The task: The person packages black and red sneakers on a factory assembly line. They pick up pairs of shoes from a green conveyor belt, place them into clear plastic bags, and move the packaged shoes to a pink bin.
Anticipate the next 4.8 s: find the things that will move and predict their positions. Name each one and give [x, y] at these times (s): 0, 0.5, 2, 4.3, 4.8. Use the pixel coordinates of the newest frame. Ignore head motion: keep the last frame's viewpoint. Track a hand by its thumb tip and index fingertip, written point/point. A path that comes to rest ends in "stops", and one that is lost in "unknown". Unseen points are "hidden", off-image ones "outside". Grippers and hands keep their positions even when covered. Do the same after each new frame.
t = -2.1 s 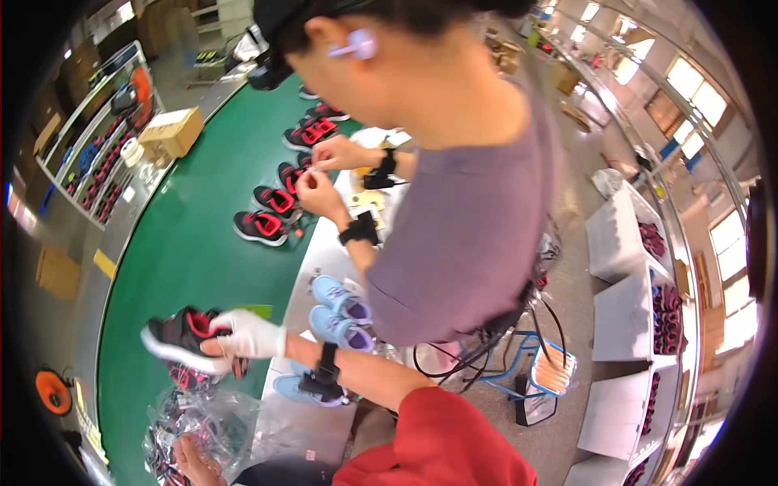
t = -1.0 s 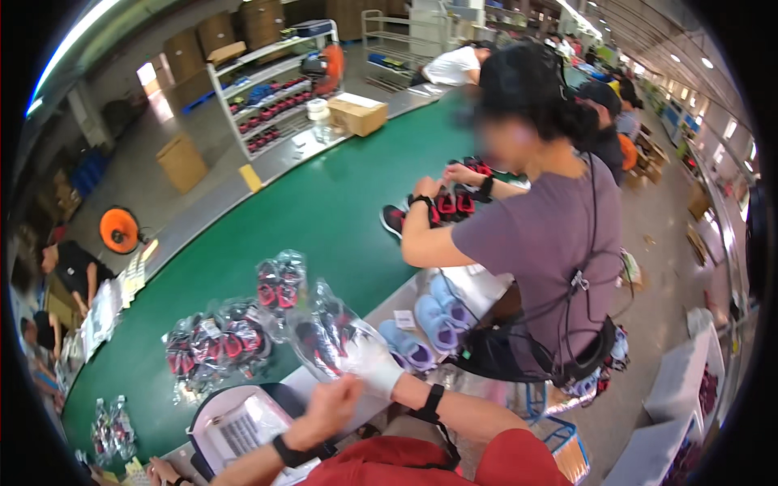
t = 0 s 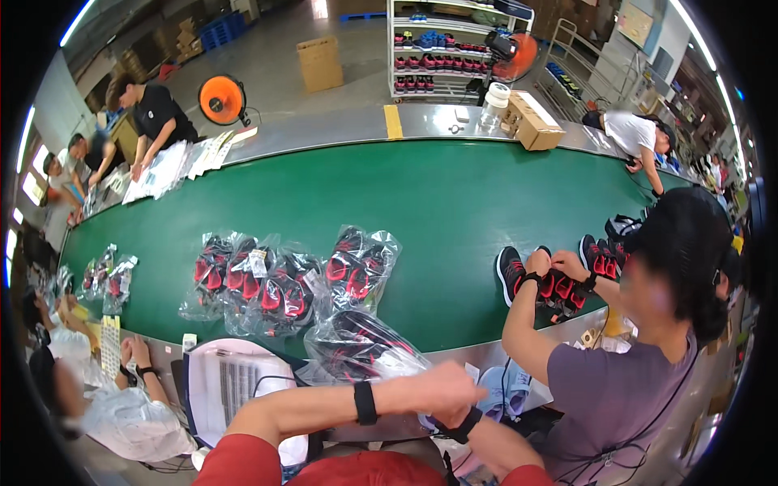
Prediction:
black and red sneaker pair: [362, 346] [412, 262] [363, 288] stops
clear plastic bag: [362, 346] [415, 257] [382, 284] stops
left hand: [460, 391]/[463, 385] [366, 381]/[366, 356] [302, 409]/[308, 407] [298, 412]/[308, 412] [306, 408]/[313, 406]
right hand: [370, 388]/[376, 376] [407, 318]/[421, 303] [323, 432]/[323, 420] outside outside

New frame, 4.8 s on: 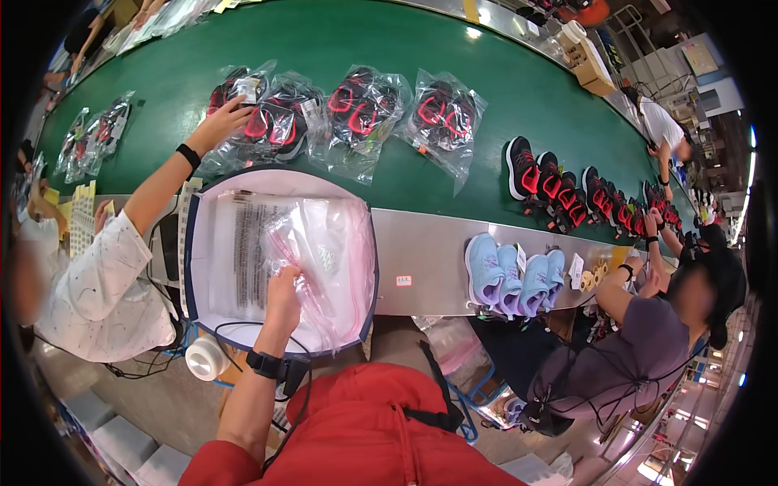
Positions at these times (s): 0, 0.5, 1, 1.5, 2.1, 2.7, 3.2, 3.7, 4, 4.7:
black and red sneaker pair: [532, 171] [532, 171] [532, 171] [532, 171] [532, 171] [532, 171] [532, 171] [494, 151] [484, 156] [428, 123]
clear plastic bag: [310, 261] [286, 269] [308, 234] [284, 244] [297, 194] [385, 132] [420, 191] [425, 127] [422, 135] [428, 92]
left hand: [295, 267]/[302, 267] [271, 274]/[277, 274] [304, 240]/[314, 254] [288, 212]/[301, 215] [283, 177]/[299, 180] [352, 118]/[358, 122] [399, 156]/[395, 148] [364, 97]/[358, 92] [362, 99]/[355, 94] [471, 169]/[477, 154]
right hand: [484, 442]/[480, 435] [487, 451]/[480, 441] [528, 414]/[506, 391] [349, 144]/[330, 129] [356, 215]/[351, 195] [428, 172]/[434, 144] [387, 192]/[384, 190] [458, 185]/[474, 179] [458, 190]/[472, 184] [423, 217]/[435, 208]

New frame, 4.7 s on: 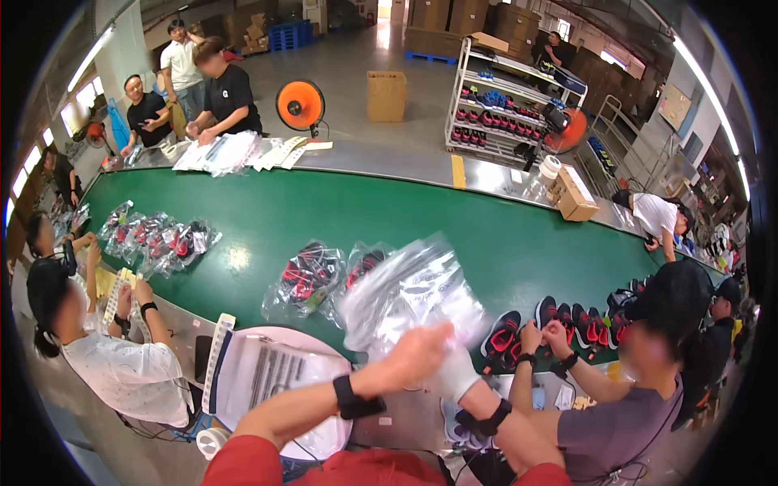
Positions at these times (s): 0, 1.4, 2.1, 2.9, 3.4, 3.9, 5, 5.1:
black and red sneaker pair: [407, 318] [371, 286] stops
black and red sneaker pair: [506, 338] [506, 338] [506, 338] [472, 335] [471, 356] [425, 390] [429, 291] [429, 291]
clear plastic bag: [407, 298] [371, 294] stops
clear plastic bag: hidden [394, 366] [403, 361] [379, 340] [403, 322] [431, 362] [408, 292] [408, 292]
left hand: [439, 344]/[444, 332] [400, 320]/[406, 315] [398, 387]/[404, 379] [378, 315]/[380, 315] [411, 308]/[414, 306] [469, 375]/[473, 371] [416, 336]/[415, 332] [427, 336]/[428, 333]
right hand: [408, 375]/[417, 368] [420, 348]/[418, 354] [404, 361]/[404, 353] [442, 353]/[455, 351] [514, 377]/[502, 356] [399, 410]/[408, 399] [450, 442]/[451, 435] [447, 414]/[451, 405]

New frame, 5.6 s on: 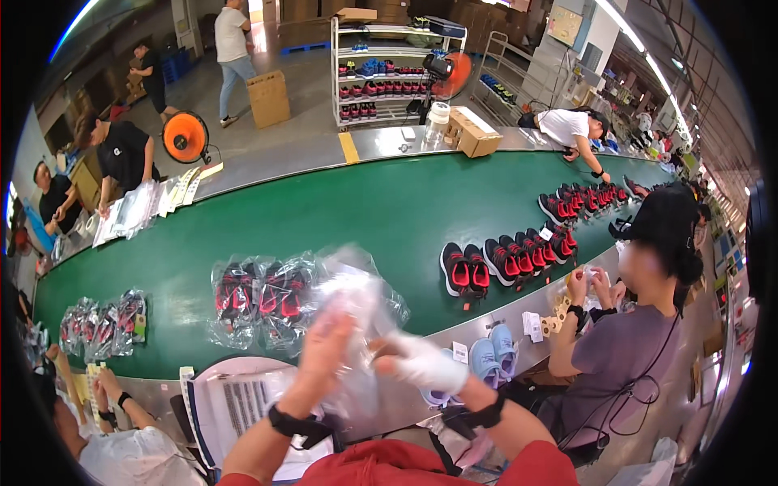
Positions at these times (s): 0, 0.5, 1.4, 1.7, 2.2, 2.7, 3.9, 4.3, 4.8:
black and red sneaker pair: [464, 270] [464, 270] [471, 261] [463, 266] [463, 299] [395, 370] [413, 260] stops
clear plastic bag: [353, 340] [375, 327] [392, 310] [391, 319] [367, 317] [410, 321] [417, 271] stops
clear plastic bag: hidden hidden hidden hidden hidden hidden [405, 350] [422, 366] [391, 354]
left hand: [335, 316]/[339, 309] [361, 316]/[365, 308] [375, 301]/[374, 299] [371, 307]/[371, 302] [367, 291]/[370, 288] [442, 298]/[441, 294] [359, 312]/[363, 311] [426, 401]/[432, 390] [386, 390]/[394, 382]
right hand: [389, 352]/[386, 345] [417, 345]/[419, 329] [457, 298]/[464, 292] [442, 300]/[454, 295] [512, 323]/[489, 305] [397, 403]/[392, 383] [448, 330]/[455, 320] [396, 368]/[388, 353] [371, 372]/[369, 363]

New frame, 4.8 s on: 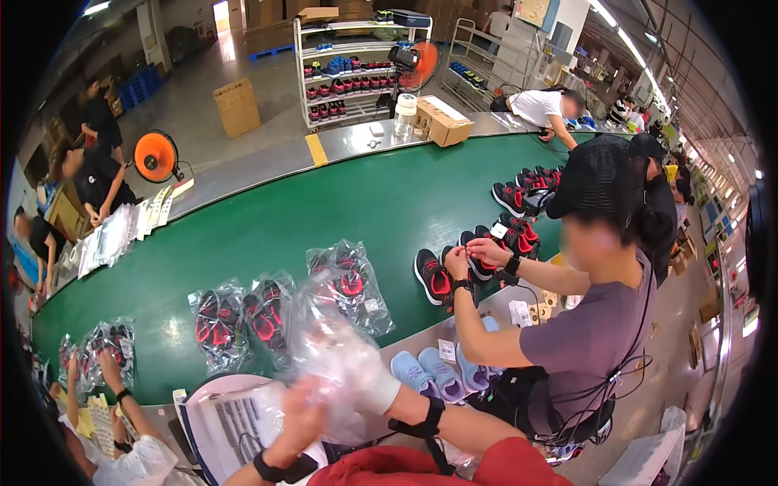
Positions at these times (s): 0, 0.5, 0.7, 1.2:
clear plastic bag: [338, 362] [354, 375] [340, 369] [338, 356]
left hand: [329, 399]/[336, 391] [340, 367]/[340, 367] [315, 343]/[315, 343] [315, 337]/[315, 334]
right hand: [326, 380]/[324, 371] [345, 364]/[343, 357] [340, 384]/[338, 380] [413, 296]/[413, 292]

